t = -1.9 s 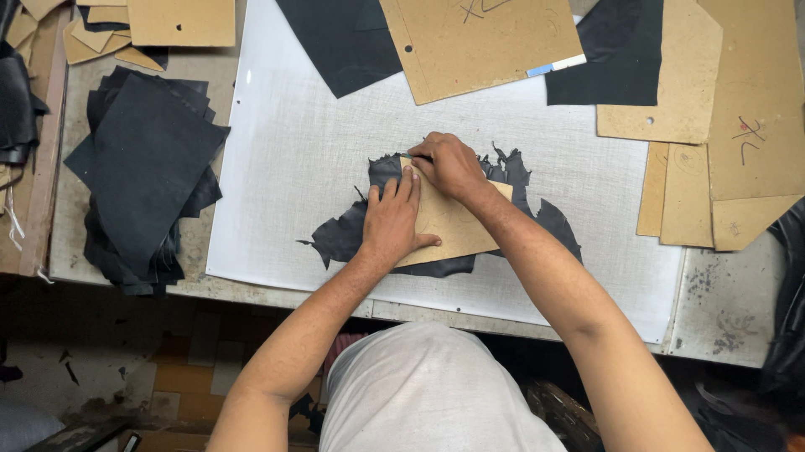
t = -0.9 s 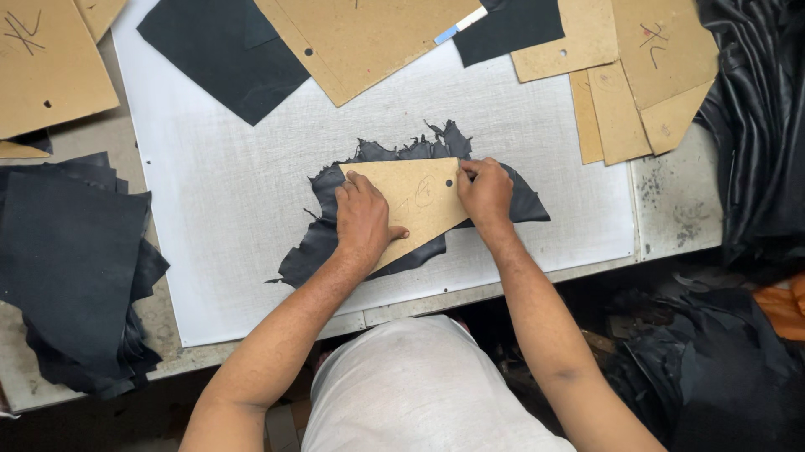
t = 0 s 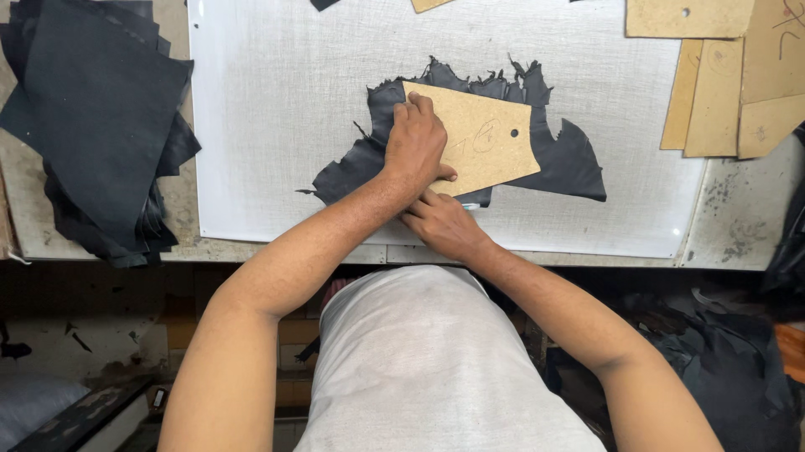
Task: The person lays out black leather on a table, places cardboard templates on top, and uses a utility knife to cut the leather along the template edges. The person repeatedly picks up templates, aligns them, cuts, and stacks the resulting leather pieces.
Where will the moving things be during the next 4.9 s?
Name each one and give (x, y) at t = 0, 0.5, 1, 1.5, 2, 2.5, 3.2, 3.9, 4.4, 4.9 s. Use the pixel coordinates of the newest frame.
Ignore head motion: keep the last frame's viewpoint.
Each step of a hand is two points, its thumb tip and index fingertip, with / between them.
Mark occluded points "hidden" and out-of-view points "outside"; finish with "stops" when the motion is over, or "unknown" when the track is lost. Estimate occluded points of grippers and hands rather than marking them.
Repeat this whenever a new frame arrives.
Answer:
teal utility knife: (470, 206) (623, 159) (464, 197) (472, 212) (479, 226) (487, 239) (631, 218) (584, 248) (578, 239) (596, 208)
tapered cardboard template with faint writing: (475, 141) (471, 144) (467, 149) (483, 152) (473, 155) (462, 146) (462, 146) (552, 228) (527, 228) (538, 212)
ragged black leather scrap: (465, 85) (465, 85) (465, 85) (465, 85) (465, 85) (482, 85) (577, 181) hidden hidden hidden
tapered black leather piece with orange mark: hidden hidden hidden hidden hidden hidden hidden (482, 146) (472, 140) (459, 145)
left hand: (449, 178)/(416, 114) (447, 182)/(418, 112) (421, 108)/(423, 92) (448, 96)/(484, 113) (453, 103)/(488, 117) (397, 143)/(372, 121) (524, 241)/(535, 217) (507, 201)/(509, 146) (454, 122)/(437, 77) (516, 206)/(524, 160)
right hand: (407, 221)/(403, 213) (554, 175)/(540, 168) (461, 207)/(461, 177) (409, 115)/(416, 102) (395, 219)/(405, 200) (461, 226)/(488, 211) (609, 210)/(626, 209) (546, 246)/(581, 230) (541, 245)/(571, 228) (574, 193)/(574, 195)

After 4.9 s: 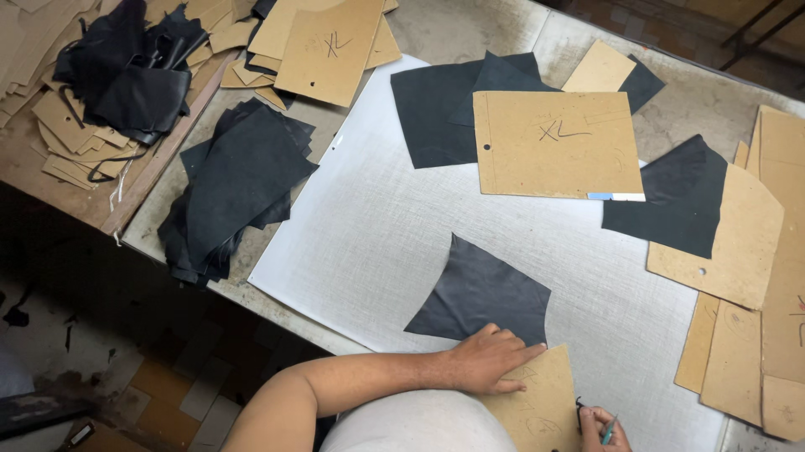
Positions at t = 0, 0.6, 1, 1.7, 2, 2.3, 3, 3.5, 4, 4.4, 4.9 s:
teal utility knife: (609, 432) (575, 385) (553, 354) (581, 409) (579, 395) (575, 386) (443, 294) (571, 371) (719, 399) (722, 426) (722, 426)
tapered cardboard template with faint writing: (541, 402) (362, 48) (322, 57) stops
tapered black leather piece with orange mark: (482, 295) (482, 295) (482, 295) (482, 295) (482, 295) (522, 338) (429, 273) (282, 174) (229, 188) stops
tapered black leather piece: (503, 75) (503, 75) (503, 75) (464, 177) (449, 217) (451, 255) (452, 226) hidden hidden hidden hidden
left hand: (521, 386)/(540, 345) (324, 44)/(281, 39) (463, 119)/(455, 91) unknown
right hand: (587, 405)/(588, 408) (623, 407)/(622, 410) (525, 343)/(546, 339) (564, 386)/(561, 380) (565, 372)/(571, 367) (572, 355)/(573, 356) (431, 299)/(442, 268) (541, 347)/(548, 343) (695, 385)/(738, 399) (567, 369)/(608, 365) outside

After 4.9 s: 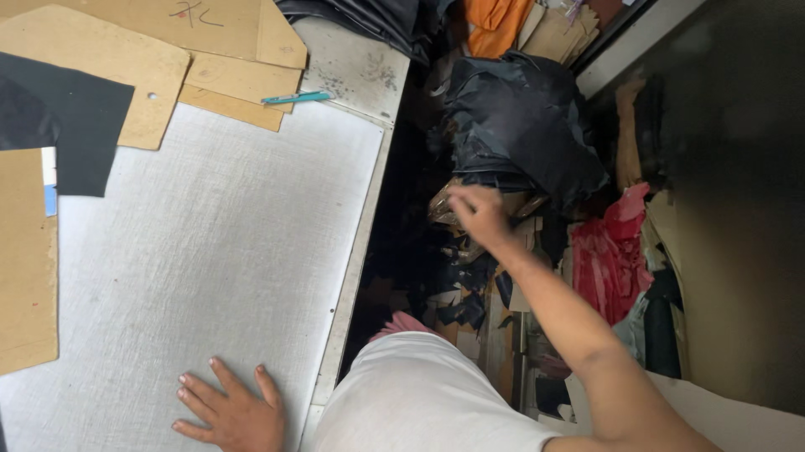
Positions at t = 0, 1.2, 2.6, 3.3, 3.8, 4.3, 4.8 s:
long irregular black leather hide: (516, 119) (435, 202) (207, 308) outside (103, 341) (130, 322) (85, 347)
left hand: (259, 370)/(213, 365) (339, 350)/(291, 312) (198, 368)/(135, 346) outside outside (76, 430)/outside outside
right hand: (452, 201)/(449, 193) (407, 266)/(401, 242) (293, 267)/(285, 265) (231, 147)/(202, 87) (312, 208)/(307, 193) (297, 244)/(287, 213) (289, 249)/(272, 229)

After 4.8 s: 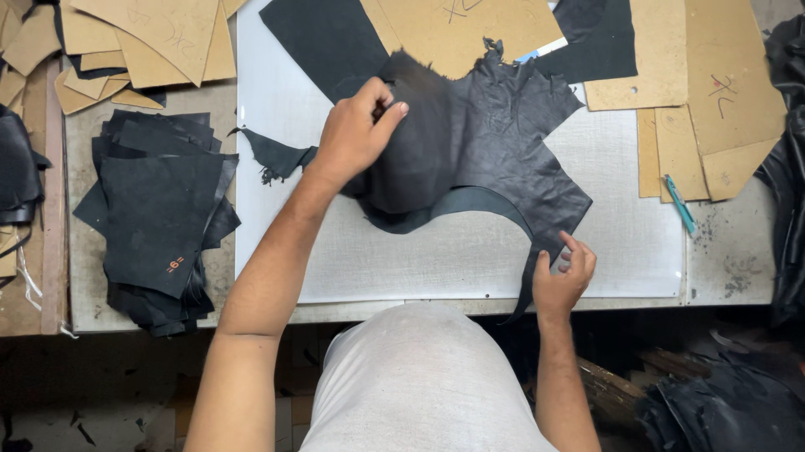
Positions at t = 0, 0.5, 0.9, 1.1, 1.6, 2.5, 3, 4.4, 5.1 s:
long irregular black leather hide: (465, 144) (507, 91) (389, 91) (390, 89) (410, 205) (394, 197) (357, 208) (393, 209) (392, 205)
left hand: (406, 110)/(387, 114) outside/(419, 4) outside outside (206, 144)/(183, 140) (332, 190)/(311, 182) (304, 196)/(288, 194) (532, 247)/(544, 203) (569, 303)/(578, 246)
right hand: (541, 253)/(559, 234) (440, 206)/(433, 212) (515, 174)/(508, 163) (576, 149)/(585, 140) (562, 257)/(563, 246) (583, 235)/(603, 222) (533, 231)/(545, 232) (658, 224)/(667, 211) (673, 208)/(677, 191)

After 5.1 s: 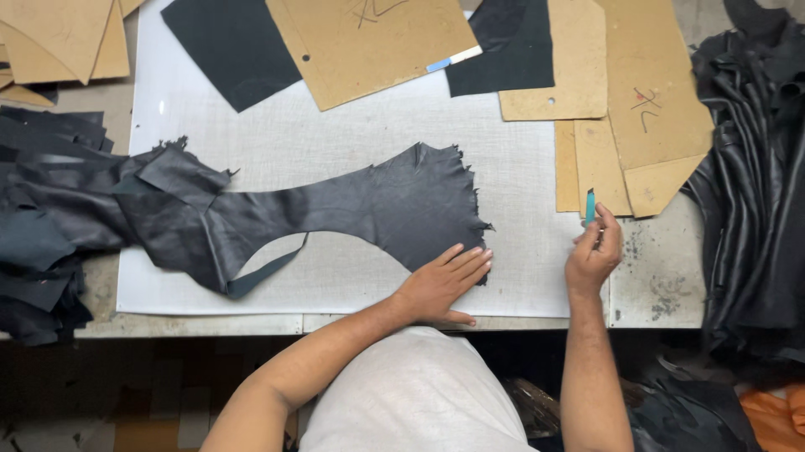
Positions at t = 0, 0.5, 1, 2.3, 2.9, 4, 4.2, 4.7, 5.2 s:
teal utility knife: (590, 211) (580, 236) (574, 234) (513, 320) (473, 273) (478, 282) stops
large rectangular XL cardboard template with blue tape: (369, 38) (375, 19) outside (268, 35) stops
tapered cardboard template marked XL: hidden hidden hidden hidden (432, 238) (417, 218) stops
left hand: (477, 325)/(488, 263) (365, 112)/(347, 60) outside (78, 42)/(76, 30) (392, 328)/(389, 322) (354, 248)/(366, 199) (352, 244)/(366, 197) (349, 243)/(368, 199) (365, 246)/(375, 195)
right hand: (592, 224)/(596, 207) (587, 234)/(582, 217) (576, 240)/(573, 221) (518, 310)/(511, 291) (453, 270)/(473, 243) (459, 280)/(465, 266) stops

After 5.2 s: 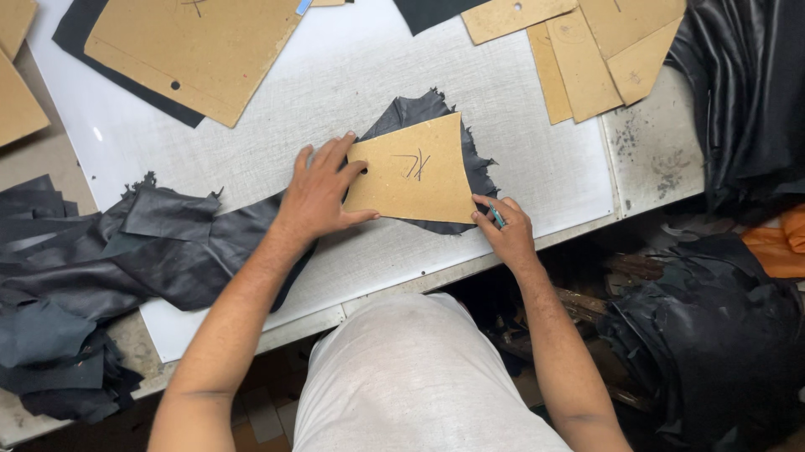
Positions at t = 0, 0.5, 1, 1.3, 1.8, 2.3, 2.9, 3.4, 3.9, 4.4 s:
teal utility knife: (497, 218) (427, 148) hidden hidden hidden hidden hidden hidden hidden hidden
tapered cardboard template marked XL: (415, 171) (412, 177) (416, 179) (414, 174) (411, 174) (420, 175) (440, 180) (439, 187) (440, 183) (428, 177)
left hand: (373, 219)/(364, 165) (440, 211)/(424, 165) (443, 220)/(426, 174) (442, 219)/(426, 165) (441, 220)/(427, 168) (440, 219)/(430, 171) (403, 158)/(452, 140) (399, 162)/(459, 140) (397, 162)/(456, 137) (408, 151)/(432, 127)
right hand: (473, 217)/(473, 200) (429, 156)/(419, 143) (379, 145)/(375, 138) (484, 115)/(474, 109) (464, 154)/(467, 149) (508, 224)/(509, 216) (361, 184)/(364, 165) (348, 238)/(353, 219) (371, 229)/(354, 212) (528, 240)/(506, 224)

